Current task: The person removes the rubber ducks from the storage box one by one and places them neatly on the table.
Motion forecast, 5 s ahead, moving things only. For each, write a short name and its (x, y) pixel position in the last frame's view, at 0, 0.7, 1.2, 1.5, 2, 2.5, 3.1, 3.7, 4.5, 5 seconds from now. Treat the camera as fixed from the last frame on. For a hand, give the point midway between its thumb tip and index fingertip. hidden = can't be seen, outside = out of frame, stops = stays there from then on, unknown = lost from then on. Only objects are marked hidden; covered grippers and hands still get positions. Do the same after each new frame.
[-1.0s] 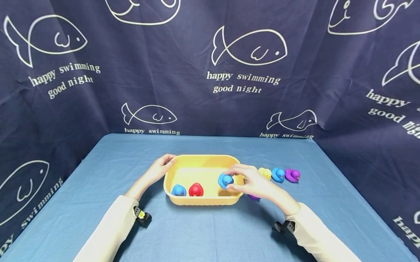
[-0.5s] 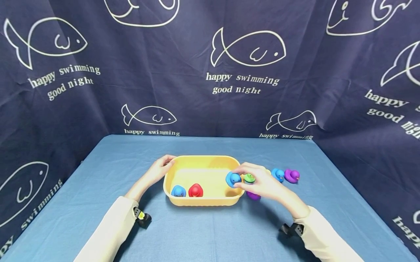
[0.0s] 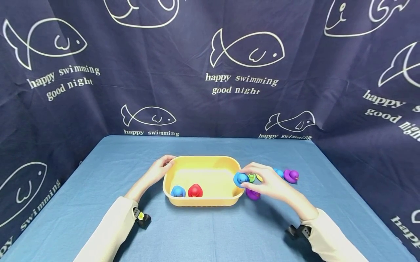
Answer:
blue rubber duck: (241, 180) (244, 181) (247, 181) (252, 182) (259, 183) (264, 185) (269, 189) (268, 192) stops
right hand: (244, 181) (247, 182) (252, 183) (257, 183) (265, 184) (270, 185) (276, 189) (274, 192) (275, 191) (268, 181)

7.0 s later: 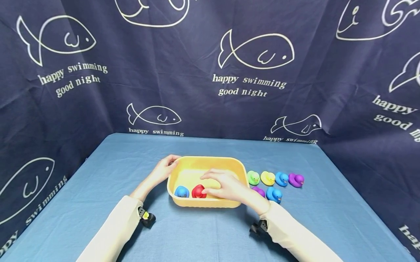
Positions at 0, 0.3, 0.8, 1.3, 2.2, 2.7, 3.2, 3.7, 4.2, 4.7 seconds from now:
red rubber duck: (199, 192) (199, 192) (198, 192) (199, 192) (198, 191) (200, 189) (207, 187) (212, 185) (219, 184) (229, 185)
right hand: (206, 186) (201, 189) (199, 192) (199, 193) (201, 193) (203, 190) (210, 187) (216, 187) (224, 186) (233, 186)

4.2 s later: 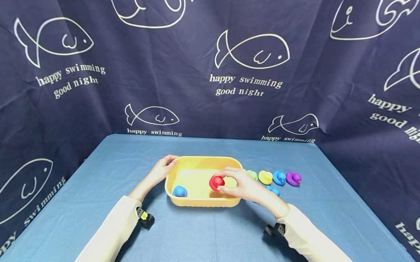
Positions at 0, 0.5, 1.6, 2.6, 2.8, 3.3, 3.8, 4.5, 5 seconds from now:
red rubber duck: (217, 183) (226, 184) (246, 183) (261, 185) (264, 187) (273, 187) (281, 187) (287, 191) (287, 193)
right hand: (220, 185) (230, 185) (251, 185) (266, 186) (269, 187) (278, 188) (288, 187) (293, 191) (293, 194)

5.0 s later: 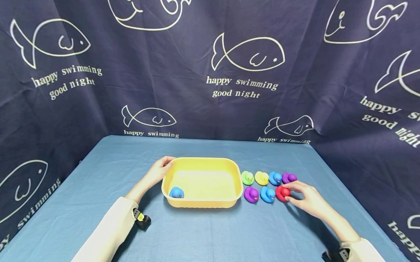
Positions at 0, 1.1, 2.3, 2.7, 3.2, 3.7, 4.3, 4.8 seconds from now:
right hand: (289, 194) (287, 189) (251, 182) (240, 182) (223, 179) (211, 180) (197, 186) (186, 188)

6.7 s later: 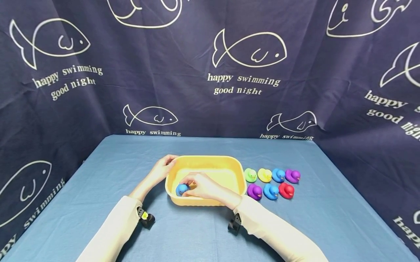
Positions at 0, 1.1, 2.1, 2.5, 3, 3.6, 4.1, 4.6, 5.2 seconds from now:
blue rubber duck: (182, 190) (187, 187) (202, 185) (210, 184) (220, 183) (234, 178) (241, 178) (249, 177) (261, 176)
right hand: (184, 191) (188, 189) (204, 187) (212, 184) (223, 182) (237, 178) (245, 177) (254, 179) (266, 177)

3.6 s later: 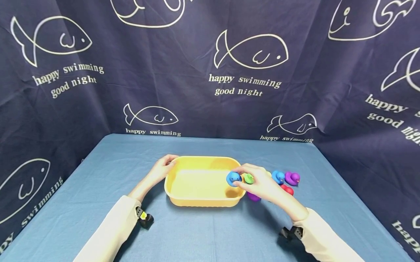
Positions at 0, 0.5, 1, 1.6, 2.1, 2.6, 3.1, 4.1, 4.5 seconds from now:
blue rubber duck: (234, 179) (241, 179) (249, 179) (261, 178) (272, 179) (280, 181) (288, 183) (302, 189) (302, 192)
right hand: (237, 179) (245, 179) (253, 180) (266, 179) (278, 181) (287, 182) (295, 184) (308, 189) (309, 192)

